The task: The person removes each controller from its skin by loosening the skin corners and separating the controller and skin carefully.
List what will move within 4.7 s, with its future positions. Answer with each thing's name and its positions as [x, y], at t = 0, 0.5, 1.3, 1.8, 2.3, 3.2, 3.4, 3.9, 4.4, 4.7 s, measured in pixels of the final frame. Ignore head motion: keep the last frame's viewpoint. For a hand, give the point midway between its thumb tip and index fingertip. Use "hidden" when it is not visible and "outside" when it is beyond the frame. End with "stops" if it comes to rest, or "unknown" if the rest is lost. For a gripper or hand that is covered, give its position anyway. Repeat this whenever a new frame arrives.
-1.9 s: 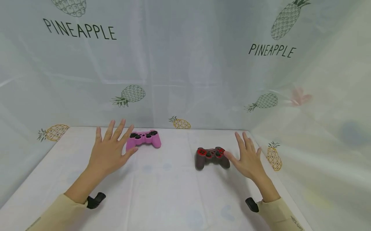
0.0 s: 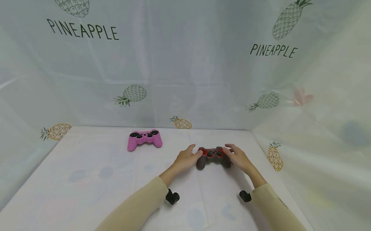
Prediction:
red game controller in gray silicone skin: [213, 156] [213, 156] [213, 156] [203, 155] [186, 155] [169, 161] [169, 162] [168, 164] stops
left hand: [199, 149] [202, 150] [202, 152] [192, 150] [174, 151] [156, 159] [156, 161] [155, 164] [155, 166] [155, 167]
right hand: [226, 148] [224, 148] [222, 151] [215, 151] [199, 152] [183, 160] [182, 161] [182, 165] [182, 168] [182, 168]

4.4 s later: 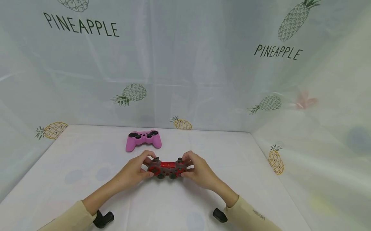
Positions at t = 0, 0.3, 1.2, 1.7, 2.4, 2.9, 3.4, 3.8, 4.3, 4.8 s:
left hand: [154, 169] [154, 169] [159, 168] [160, 168] [159, 172] [159, 173] stops
right hand: [182, 170] [182, 171] [183, 173] [182, 172] [180, 169] [177, 165] [177, 169] [175, 171] [178, 172] [175, 174]

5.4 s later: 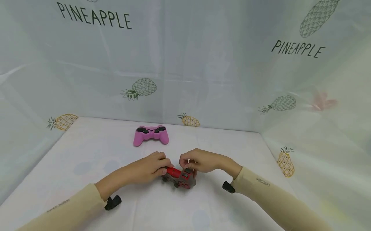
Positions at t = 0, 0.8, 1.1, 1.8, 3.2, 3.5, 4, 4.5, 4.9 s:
red game controller in gray silicone skin: [176, 175] [177, 177] [177, 178] [178, 176] [184, 171] stops
left hand: [169, 173] [173, 177] [173, 177] [176, 174] [181, 169] stops
right hand: [185, 173] [187, 176] [188, 176] [196, 173] [196, 167] [196, 165] [196, 165] [197, 166] [201, 167]

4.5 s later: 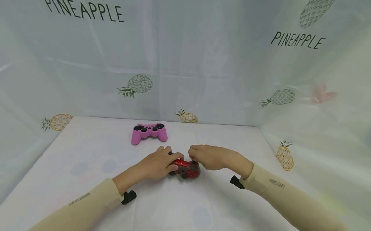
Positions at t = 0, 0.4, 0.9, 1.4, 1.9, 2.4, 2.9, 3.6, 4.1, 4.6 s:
left hand: [181, 166] [181, 165] [181, 164] [181, 165] [180, 163] [180, 163] [180, 161] [180, 162] [177, 160] [173, 160]
right hand: [197, 163] [200, 165] [204, 171] [203, 166] [198, 163] [202, 164] [205, 172] [199, 159] [185, 159] [185, 165]

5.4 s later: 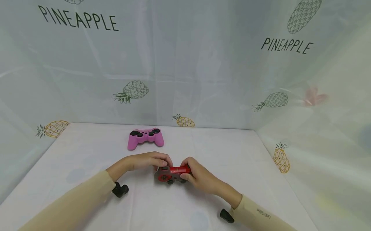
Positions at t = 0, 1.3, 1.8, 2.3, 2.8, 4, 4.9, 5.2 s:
left hand: [168, 168] [163, 173] [154, 173] [154, 171] [162, 164] [164, 170] stops
right hand: [181, 175] [181, 177] [179, 175] [178, 173] [178, 172] [176, 169] stops

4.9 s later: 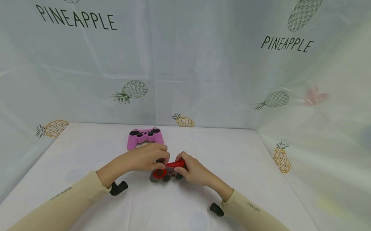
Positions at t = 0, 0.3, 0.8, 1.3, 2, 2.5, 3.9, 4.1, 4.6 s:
left hand: [162, 170] [163, 170] [160, 171] [150, 176] [153, 171] [152, 167] [145, 177] [145, 180] [150, 172]

